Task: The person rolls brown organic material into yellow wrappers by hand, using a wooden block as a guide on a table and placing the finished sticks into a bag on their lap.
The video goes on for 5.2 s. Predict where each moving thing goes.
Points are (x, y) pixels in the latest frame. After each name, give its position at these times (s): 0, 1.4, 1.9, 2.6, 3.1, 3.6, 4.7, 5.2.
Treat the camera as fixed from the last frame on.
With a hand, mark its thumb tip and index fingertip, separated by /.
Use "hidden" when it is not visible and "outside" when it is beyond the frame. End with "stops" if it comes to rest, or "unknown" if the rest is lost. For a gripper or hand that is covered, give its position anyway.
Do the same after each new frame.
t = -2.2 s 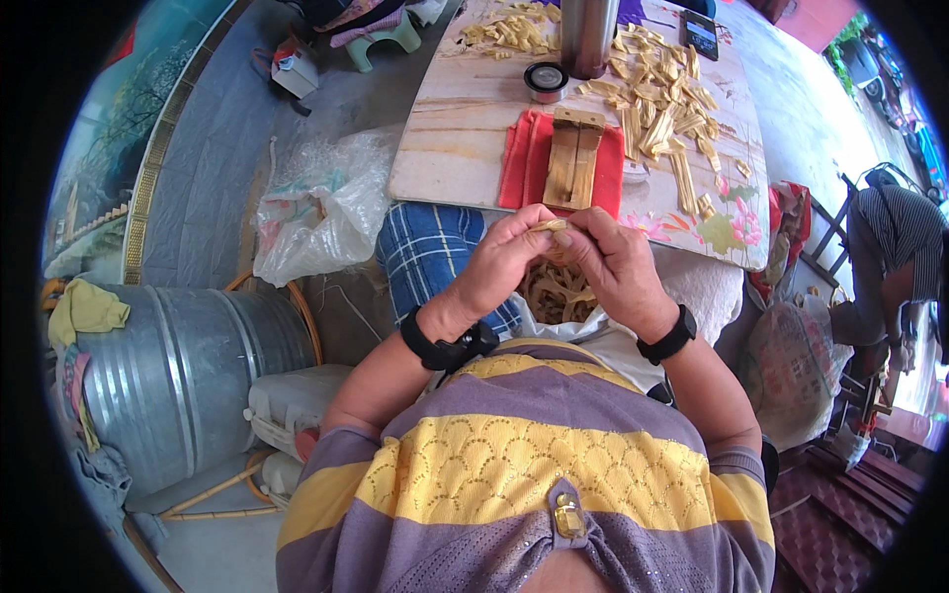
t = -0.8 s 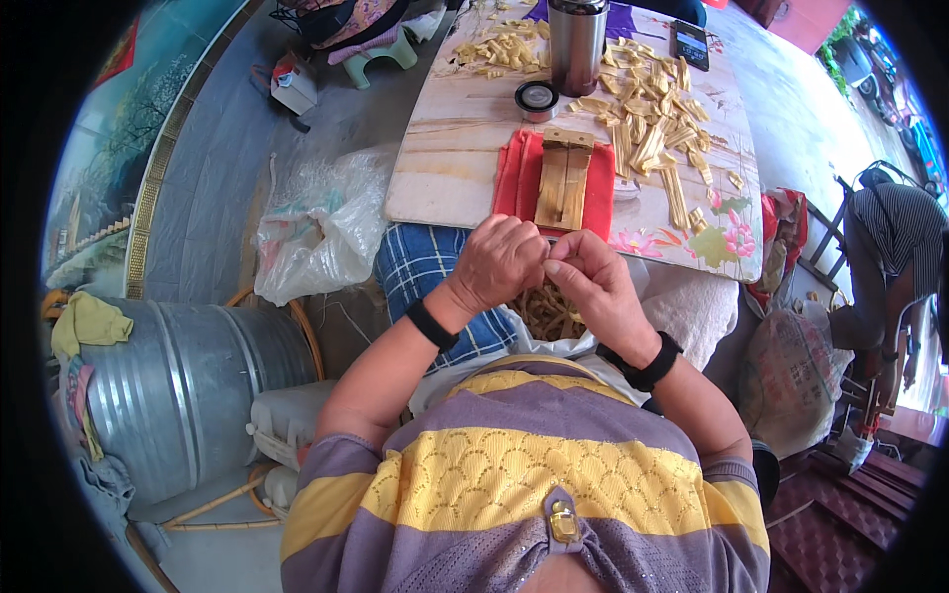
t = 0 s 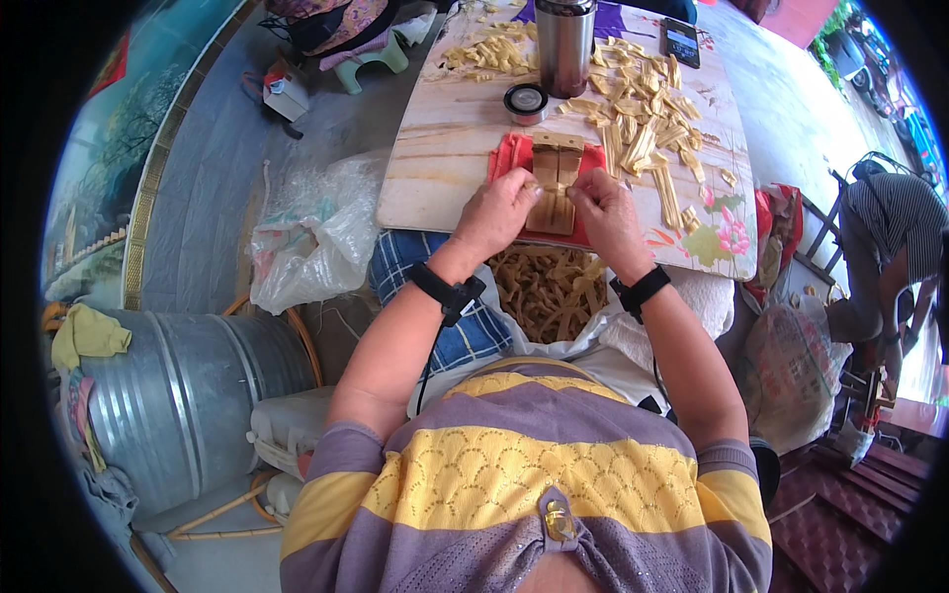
long yellow tofu-skin strip: (556, 188) (534, 257) (543, 255) (552, 265) (537, 228) (556, 184) (552, 268) (533, 262)
left hand: (534, 186)/(528, 183) (530, 252)/(542, 247) (529, 248)/(534, 248) (533, 263)/(554, 228) (526, 220)/(520, 216) (533, 187)/(533, 175) (553, 274)/(559, 266) (536, 247)/(539, 240)
right hand: (574, 191)/(578, 192) (541, 275)/(541, 269) (553, 277)/(563, 256) (565, 280)/(568, 281) (555, 244)/(559, 254) (579, 191)/(585, 199) (553, 242)/(557, 245) (551, 255)/(543, 262)

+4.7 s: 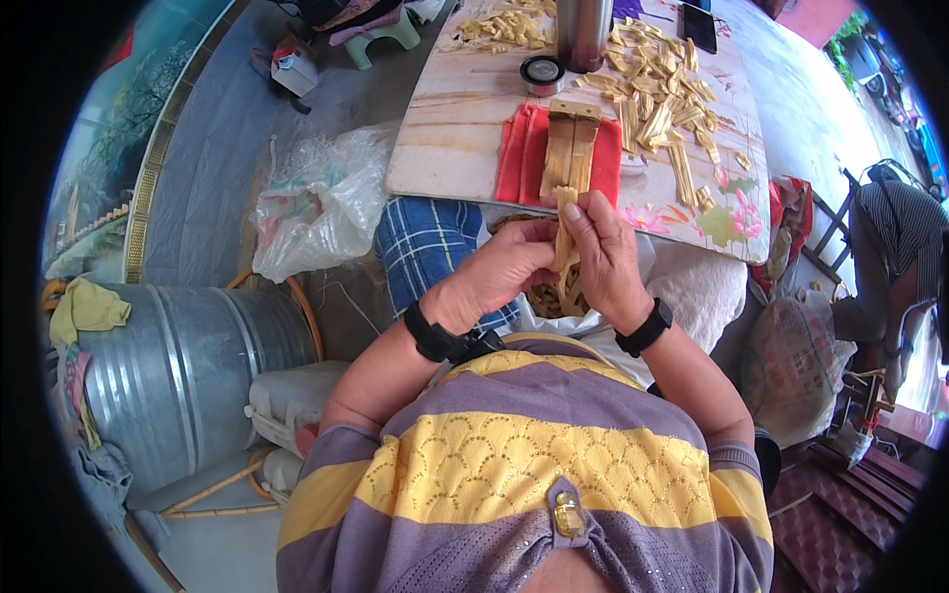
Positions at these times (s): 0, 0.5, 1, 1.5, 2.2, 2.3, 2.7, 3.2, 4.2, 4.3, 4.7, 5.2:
long yellow tofu-skin strip: (566, 237) (547, 229) (549, 240) (587, 217) (544, 244) (538, 228) (573, 174) (598, 180) (550, 233) (544, 227) (550, 220) (577, 219)
left hand: (566, 244)/(573, 237) (551, 214)/(554, 207) (549, 222)/(560, 221) (552, 215)/(554, 209) (534, 229)/(528, 224) (535, 216)/(527, 210) (556, 167)/(557, 169) (536, 188)/(540, 176) (536, 216)/(553, 196) (540, 219)/(555, 200) (552, 208)/(559, 192) (549, 205)/(546, 236)
right hand: (569, 209)/(572, 214) (566, 222)/(557, 230) (564, 251)/(549, 252) (645, 180)/(631, 200) (549, 242)/(552, 239) (547, 237)/(551, 231) (596, 170)/(599, 180) (603, 179)/(605, 185) (560, 207)/(552, 221) (555, 226)/(550, 229) (569, 232)/(557, 227) (619, 187)/(593, 207)

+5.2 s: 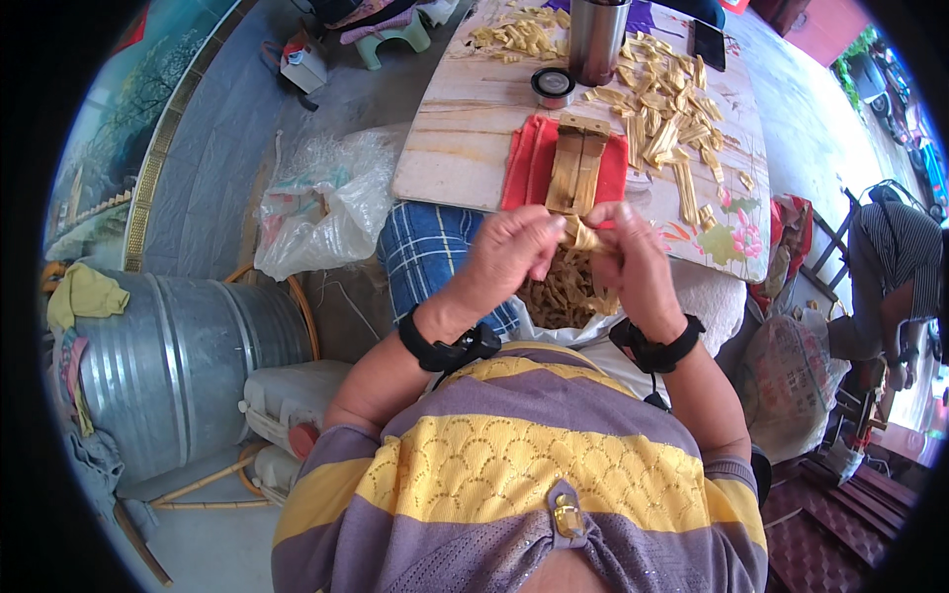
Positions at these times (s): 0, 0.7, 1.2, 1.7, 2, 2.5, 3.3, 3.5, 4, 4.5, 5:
long yellow tofu-skin strip: (581, 234) (556, 250) (570, 182) (584, 201) (545, 231) (558, 249) (556, 232) (557, 253) (593, 257) (556, 264) (554, 222)
left hand: (554, 220)/(550, 250) (534, 243)/(544, 226) (555, 181)/(559, 183) (535, 191)/(530, 191) (550, 240)/(564, 254) (566, 262)/(575, 259) (551, 234)/(559, 220) (547, 231)/(555, 228) (571, 256)/(567, 284) (547, 265)/(556, 250) (547, 214)/(539, 211)
right hand: (624, 204)/(597, 223) (559, 258)/(563, 276) (599, 188)/(600, 210) (594, 203)/(598, 209) (561, 245)/(560, 234) (565, 228)/(563, 233) (572, 247)/(573, 232) (565, 269)/(557, 267) (629, 207)/(613, 223) (556, 261)/(561, 268) (561, 232)/(565, 251)

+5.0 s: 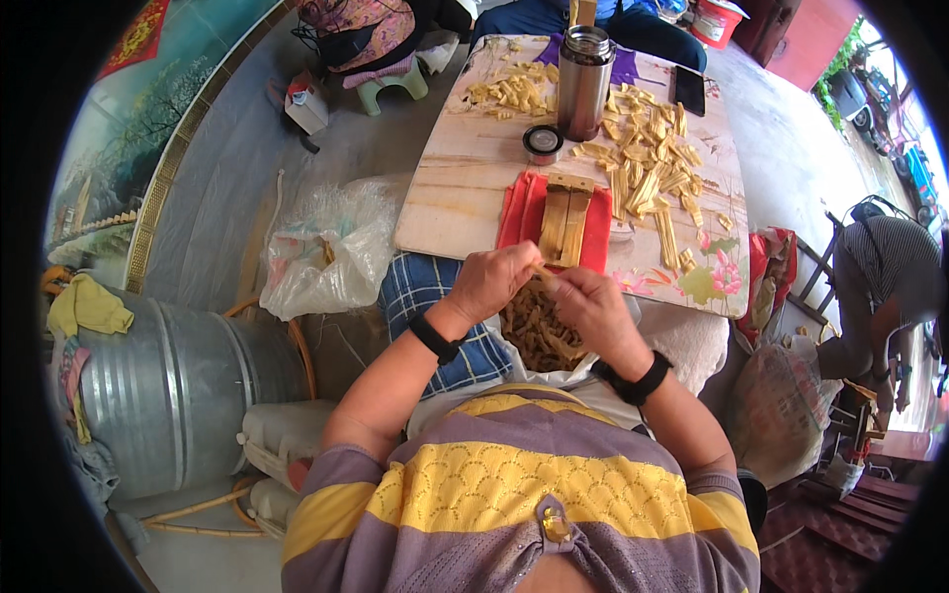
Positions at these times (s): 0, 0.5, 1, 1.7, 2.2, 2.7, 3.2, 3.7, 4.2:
long yellow tofu-skin strip: (544, 273) (562, 224) (551, 264) (540, 293) (534, 287) (539, 289) (551, 285) (551, 317) (550, 256)
left hand: (537, 265)/(531, 262) (544, 220)/(543, 222) (546, 288)/(555, 293) (535, 303)/(539, 299) (525, 287)/(536, 272) (535, 274)/(539, 267) (525, 271)/(524, 263) (540, 316)/(551, 304) (547, 256)/(543, 255)
right hand: (550, 282)/(554, 300) (581, 226)/(586, 243) (555, 275)/(560, 265) (543, 276)/(549, 285) (547, 293)/(550, 287) (551, 303)/(561, 292) (570, 307)/(571, 311) (547, 323)/(548, 319) (566, 265)/(570, 278)

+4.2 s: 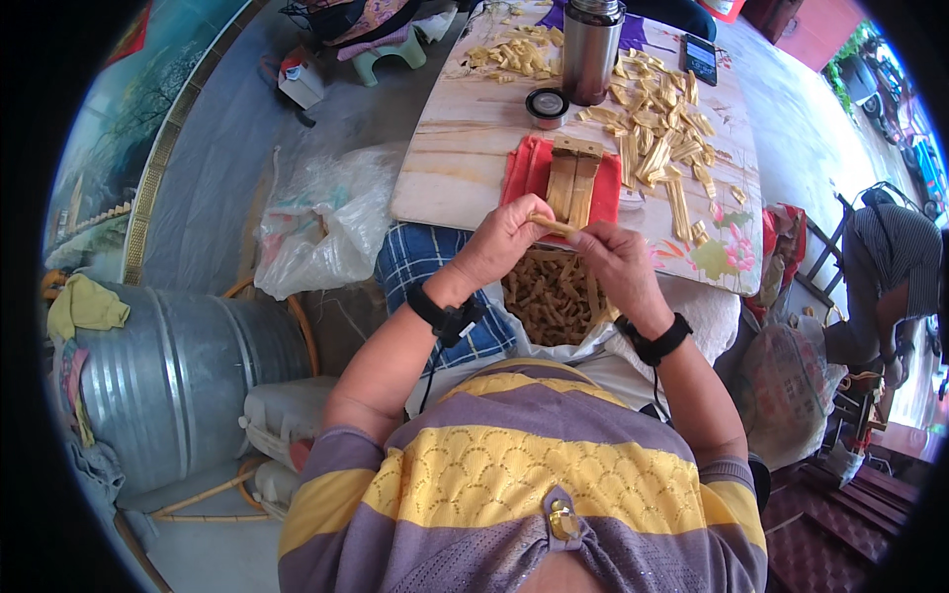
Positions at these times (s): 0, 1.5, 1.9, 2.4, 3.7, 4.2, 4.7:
long yellow tofu-skin strip: (556, 225) (561, 263) (542, 261) (553, 252) (549, 246) (569, 192) (530, 259)
left hand: (553, 225)/(548, 224) (545, 273)/(555, 257) (535, 257)/(545, 243) (543, 244)/(546, 244) (536, 233)/(538, 227) (551, 189)/(547, 191) (548, 267)/(562, 283)
right hand: (573, 235)/(577, 249) (562, 245)/(559, 253) (553, 272)/(552, 266) (569, 263)/(550, 256) (560, 260)/(563, 273) (590, 198)/(593, 211) (546, 272)/(547, 260)

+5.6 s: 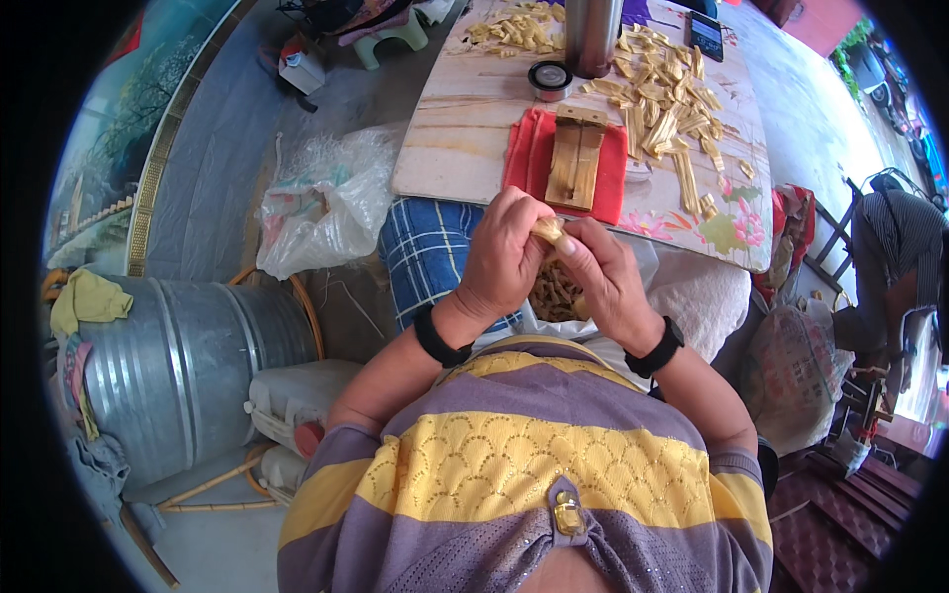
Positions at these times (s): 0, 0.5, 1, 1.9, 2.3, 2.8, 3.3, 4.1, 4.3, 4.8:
long yellow tofu-skin strip: (549, 231) (553, 231) (581, 222) (559, 193) (576, 169) (524, 239) (552, 248) (547, 244) (563, 219) (577, 224)
left hand: (542, 225)/(552, 208) (556, 225)/(554, 209) (538, 212)/(537, 206) (548, 188)/(547, 187) (556, 169)/(552, 162) (550, 254)/(564, 252) (557, 259)/(558, 260) (545, 221)/(553, 211) (559, 226)/(556, 236) (549, 226)/(545, 208)
right hand: (563, 241)/(557, 240) (573, 237)/(558, 236) (645, 198)/(620, 220) (580, 198)/(584, 197) (591, 171)/(596, 179) (543, 254)/(548, 237) (554, 232)/(557, 232) (561, 250)/(548, 246) (576, 225)/(565, 229) (608, 214)/(606, 228)

